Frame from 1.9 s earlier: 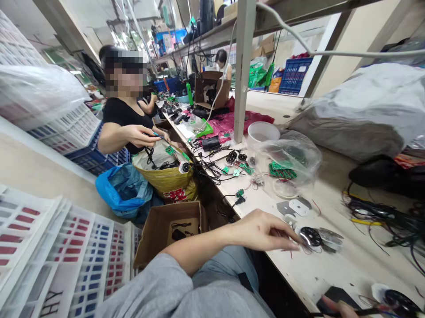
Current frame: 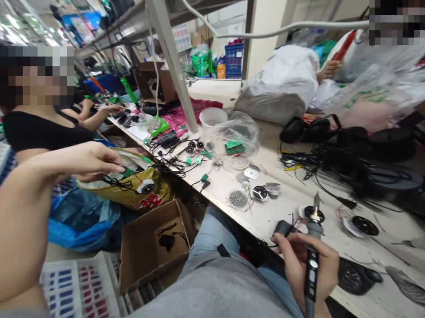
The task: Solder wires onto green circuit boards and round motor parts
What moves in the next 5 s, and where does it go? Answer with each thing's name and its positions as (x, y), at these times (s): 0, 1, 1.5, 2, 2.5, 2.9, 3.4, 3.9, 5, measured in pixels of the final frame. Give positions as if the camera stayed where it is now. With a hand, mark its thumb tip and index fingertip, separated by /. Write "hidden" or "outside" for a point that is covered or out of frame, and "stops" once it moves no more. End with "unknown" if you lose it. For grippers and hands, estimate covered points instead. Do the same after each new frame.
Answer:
soldering iron: (312, 261) (333, 277) (330, 271) (321, 265) (328, 270) (339, 278) (352, 287) (325, 249) (375, 314)
bundled black power cord: hidden hidden hidden hidden hidden hidden (326, 249) (300, 222) (238, 168)
small green circuit board: hidden hidden (216, 160) (205, 175) (204, 169) (242, 113) (274, 138) (292, 152) (292, 152)
round black and white motor part: (145, 186) (210, 174) (234, 169) (225, 177) (225, 176) (246, 149) hidden hidden hidden
bundled black power cord: (118, 183) (208, 168) (211, 187) (204, 186) (197, 181) (218, 158) (253, 164) (245, 164) (245, 164)
left hand: (128, 169)/(115, 174) (223, 132)/(222, 131) (210, 165)/(213, 161) (203, 181)/(194, 180) (206, 163)/(192, 171) (241, 109)/(228, 112) (279, 150)/(275, 151) (307, 217)/(296, 216) (252, 177)/(270, 177)
right hand: (273, 230)/(288, 235) (284, 239)/(300, 247) (283, 236)/(297, 245) (280, 234)/(295, 238) (287, 237)/(302, 240) (296, 245)/(316, 247) (305, 249)/(331, 253) (290, 223)/(309, 224) (344, 273)/(340, 261)

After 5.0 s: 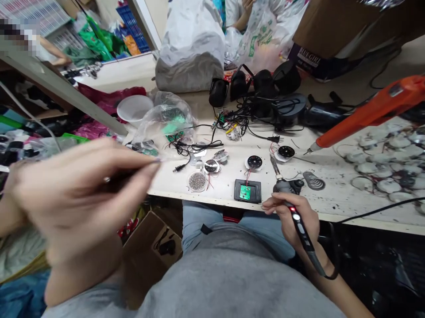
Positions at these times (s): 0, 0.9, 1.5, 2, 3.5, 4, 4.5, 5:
soldering iron: (297, 221) (295, 251) (286, 248) (279, 248) (288, 243) (294, 245) (290, 243) (287, 240)
bundled black power cord: (116, 181) (176, 182) (176, 184) (176, 184) (179, 183) stops
left hand: (156, 177)/(166, 170) (234, 194)/(235, 196) (233, 195)/(233, 197) (233, 195)/(233, 197) (232, 194)/(235, 196) (233, 193)/(235, 196) stops
right hand: (276, 203)/(272, 195) (270, 229)/(263, 216) (264, 226)/(256, 213) (260, 227)/(252, 216) (266, 222)/(258, 211) (272, 224)/(264, 212) (269, 223)/(260, 212) (266, 222)/(258, 212)

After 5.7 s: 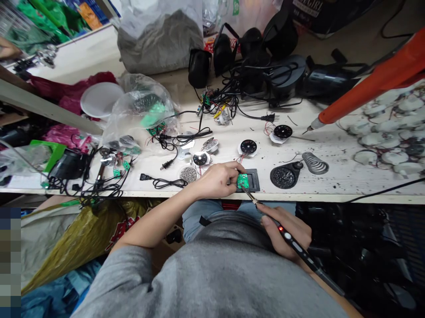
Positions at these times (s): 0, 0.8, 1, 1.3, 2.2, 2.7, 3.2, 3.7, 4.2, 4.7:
soldering iron: (289, 238) (294, 240) (295, 240) (299, 240) (299, 244) (295, 241) (291, 245) (332, 240) (331, 236) (329, 235)
left hand: (231, 186)/(230, 189) (231, 187)/(230, 189) (231, 186)/(232, 189) (235, 191)/(236, 193) stops
right hand: (265, 216)/(256, 206) (269, 217)/(260, 208) (271, 218)/(262, 208) (275, 219)/(266, 208) (273, 223)/(265, 213) (269, 221)/(259, 211) (268, 221)/(259, 215) (302, 212)/(297, 201) (305, 208)/(299, 198) (303, 208)/(299, 198)

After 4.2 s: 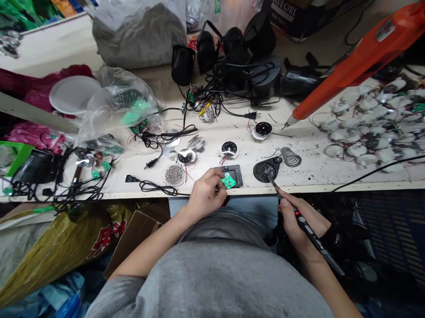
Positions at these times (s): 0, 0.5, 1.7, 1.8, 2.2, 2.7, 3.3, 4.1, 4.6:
soldering iron: (304, 223) (303, 223) (309, 224) (310, 224) (281, 231) (277, 229) (281, 233) (274, 236) (277, 240)

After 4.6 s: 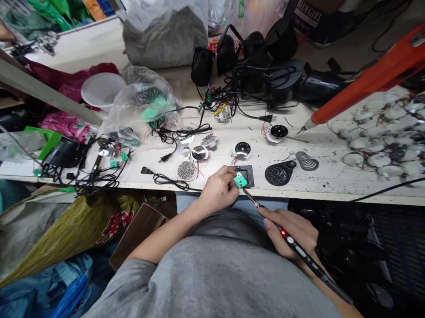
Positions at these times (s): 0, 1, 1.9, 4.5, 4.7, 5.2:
soldering iron: (290, 240) (295, 242) (300, 237) hidden (262, 221) (294, 218)
bundled black power cord: (169, 180) (169, 180) (164, 179) (74, 186) (65, 188) hidden
left hand: (231, 186)/(233, 190) (231, 186)/(233, 190) (195, 190)/(196, 188) (79, 182)/(82, 182) (83, 174)/(76, 168) (208, 106)/(203, 106)
right hand: (268, 216)/(258, 209) (271, 218)/(263, 210) (275, 214)/(268, 205) unknown

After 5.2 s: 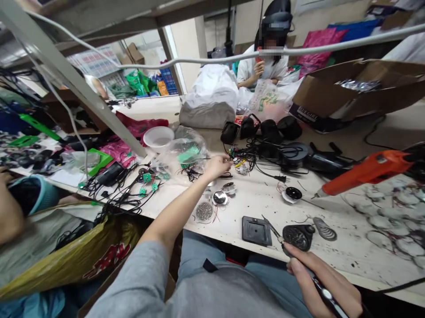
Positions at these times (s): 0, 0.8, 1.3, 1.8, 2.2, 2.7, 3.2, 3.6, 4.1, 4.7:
soldering iron: (322, 290) (264, 205) (249, 193) (225, 172) (225, 170) (269, 201) (269, 210) (270, 225) (261, 224) (263, 224)
small green circuit board: hidden hidden hidden (204, 179) (201, 178) (231, 214) (239, 218) (241, 216) (243, 216) (245, 214)
round black and white motor part: hidden (219, 173) (215, 172) (216, 173) (214, 168) (241, 194) (249, 202) (248, 199) stops
bundled black power cord: (195, 175) (191, 179) (193, 206) (182, 206) stops
left hand: (236, 161)/(231, 161) (185, 168)/(187, 171) (207, 177)/(207, 173) (205, 183)/(203, 178) (197, 180)/(200, 176) (233, 220)/(233, 204) (239, 231)/(241, 211) (241, 228)/(241, 208) (241, 230)/(241, 204) (238, 218)/(238, 214)
right hand: (294, 257)/(285, 245) (252, 192)/(247, 185) (240, 185)/(234, 177) (226, 174)/(218, 164) (224, 169)/(219, 159) (260, 192)/(254, 183) (264, 202)/(259, 194) (260, 212)/(257, 205) (250, 213)/(248, 206) (252, 212)/(251, 205)

